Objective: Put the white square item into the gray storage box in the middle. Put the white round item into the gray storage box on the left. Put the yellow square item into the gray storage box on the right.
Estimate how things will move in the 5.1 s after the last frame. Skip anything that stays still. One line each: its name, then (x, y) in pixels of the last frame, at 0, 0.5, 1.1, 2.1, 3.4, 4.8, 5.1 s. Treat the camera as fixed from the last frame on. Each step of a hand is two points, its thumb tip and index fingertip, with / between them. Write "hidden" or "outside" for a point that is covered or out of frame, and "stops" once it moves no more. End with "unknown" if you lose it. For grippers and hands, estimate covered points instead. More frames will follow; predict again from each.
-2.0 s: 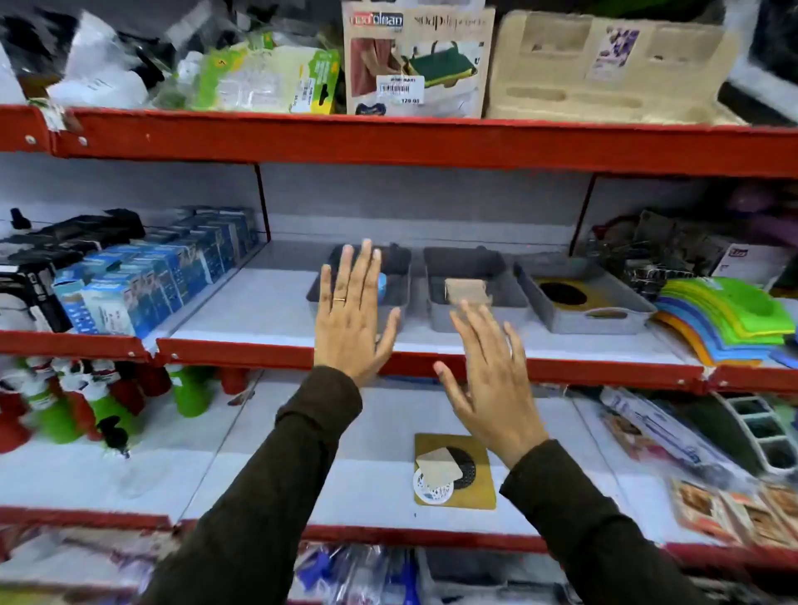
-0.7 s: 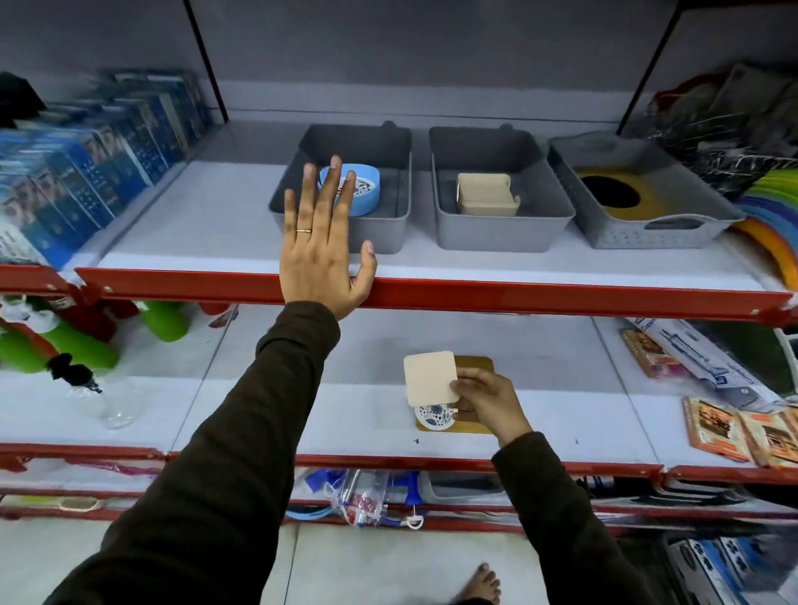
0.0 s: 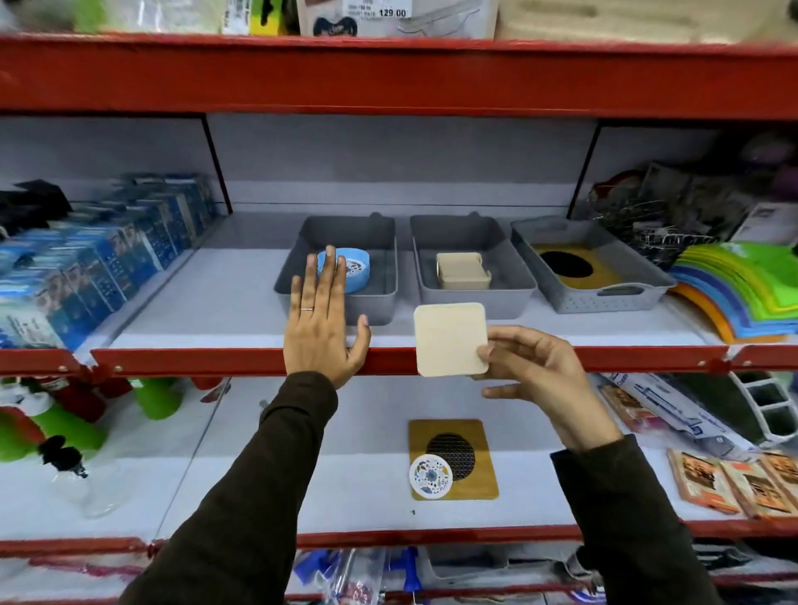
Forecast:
cream square coaster: (450, 339) (462, 259) stops
white round patterned coaster: (430, 476) (430, 476) (430, 476) (431, 432) (348, 264) stops
yellow square with black mesh circle: (453, 458) (453, 458) (453, 458) (453, 458) (453, 458) (455, 460) (469, 476)
left hand: (360, 314)/(332, 258) (360, 317)/(333, 261) (360, 316)/(337, 259) (361, 317)/(338, 260) (362, 316)/(330, 261) (418, 481)/(412, 468) (421, 506)/(424, 488)
right hand: (484, 351)/(478, 334) (480, 255)/(489, 252) (452, 348)/(462, 369) (449, 438)/(454, 428) (366, 256)/(374, 253) (495, 488)/(494, 475) (517, 515)/(518, 494)

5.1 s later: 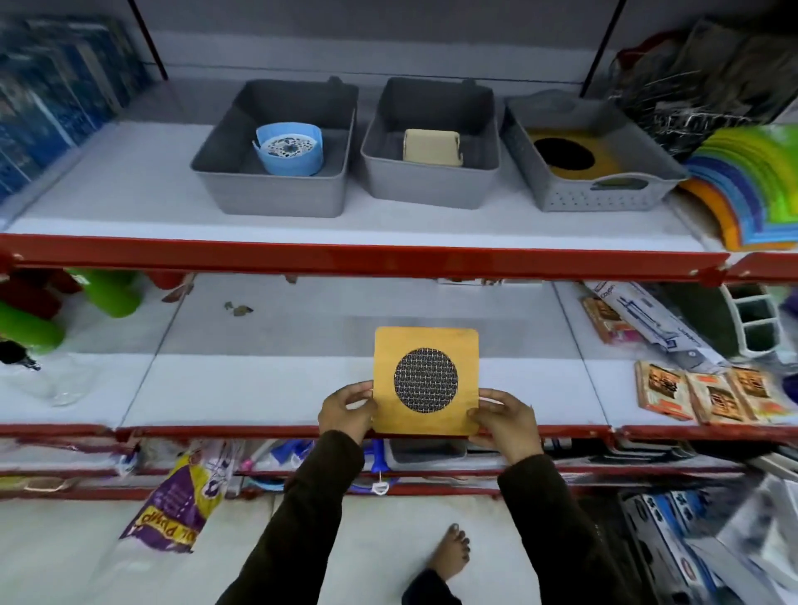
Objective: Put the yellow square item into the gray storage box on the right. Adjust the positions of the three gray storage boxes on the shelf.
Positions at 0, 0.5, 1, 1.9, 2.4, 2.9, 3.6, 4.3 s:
yellow square with black mesh circle: (426, 380) (442, 280) (548, 137) (579, 144) (556, 151) (571, 156) stops
left hand: (375, 407)/(378, 391) (353, 313)/(354, 290) (466, 173)/(433, 124) (561, 126)/(558, 116) (496, 108)/(498, 83) (299, 128)/(287, 92) (286, 157)/(280, 133) (260, 132)/(268, 148)
right hand: (470, 417)/(474, 398) (516, 336)/(526, 303) (633, 188)/(641, 157) (652, 154)/(636, 152) (579, 111)/(572, 97) (359, 112)/(350, 90) (303, 132)/(298, 115) (283, 117)/(274, 121)

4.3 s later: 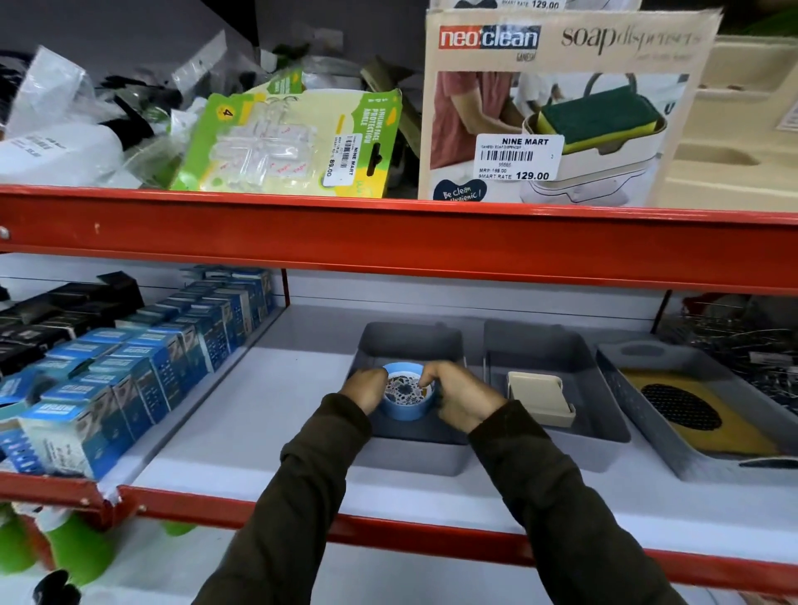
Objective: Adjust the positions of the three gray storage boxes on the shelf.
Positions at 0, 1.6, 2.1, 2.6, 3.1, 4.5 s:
cream square coaster: (539, 394) (550, 394) (559, 406) stops
white round patterned coaster: (407, 389) (430, 396) stops
yellow square with black mesh circle: (683, 409) (683, 409) (703, 407) (669, 399) (684, 419) (684, 419)
gray storage box: (409, 398) (409, 398) (409, 398) (409, 398) (409, 398) (446, 439)
gray storage box: (549, 394) (549, 394) (549, 394) (549, 394) (559, 398) (625, 473)
gray perforated storage box with handles: (704, 412) (704, 412) (704, 412) (704, 412) (771, 418) outside
blue round coaster holder: (407, 393) (430, 401) stops
cream square coaster holder: (540, 400) (550, 402) (561, 413) stops
left hand: (385, 382)/(384, 389) (540, 374)/(540, 382) (743, 431)/(709, 413) (717, 435)/(672, 415) (681, 447)/(643, 448) (540, 588)/(530, 507)
right hand: (420, 384)/(407, 382) (582, 391)/(564, 363) (750, 414)/(719, 403) (714, 433)/(691, 413) (772, 458)/(732, 453) (736, 604)/(663, 532)

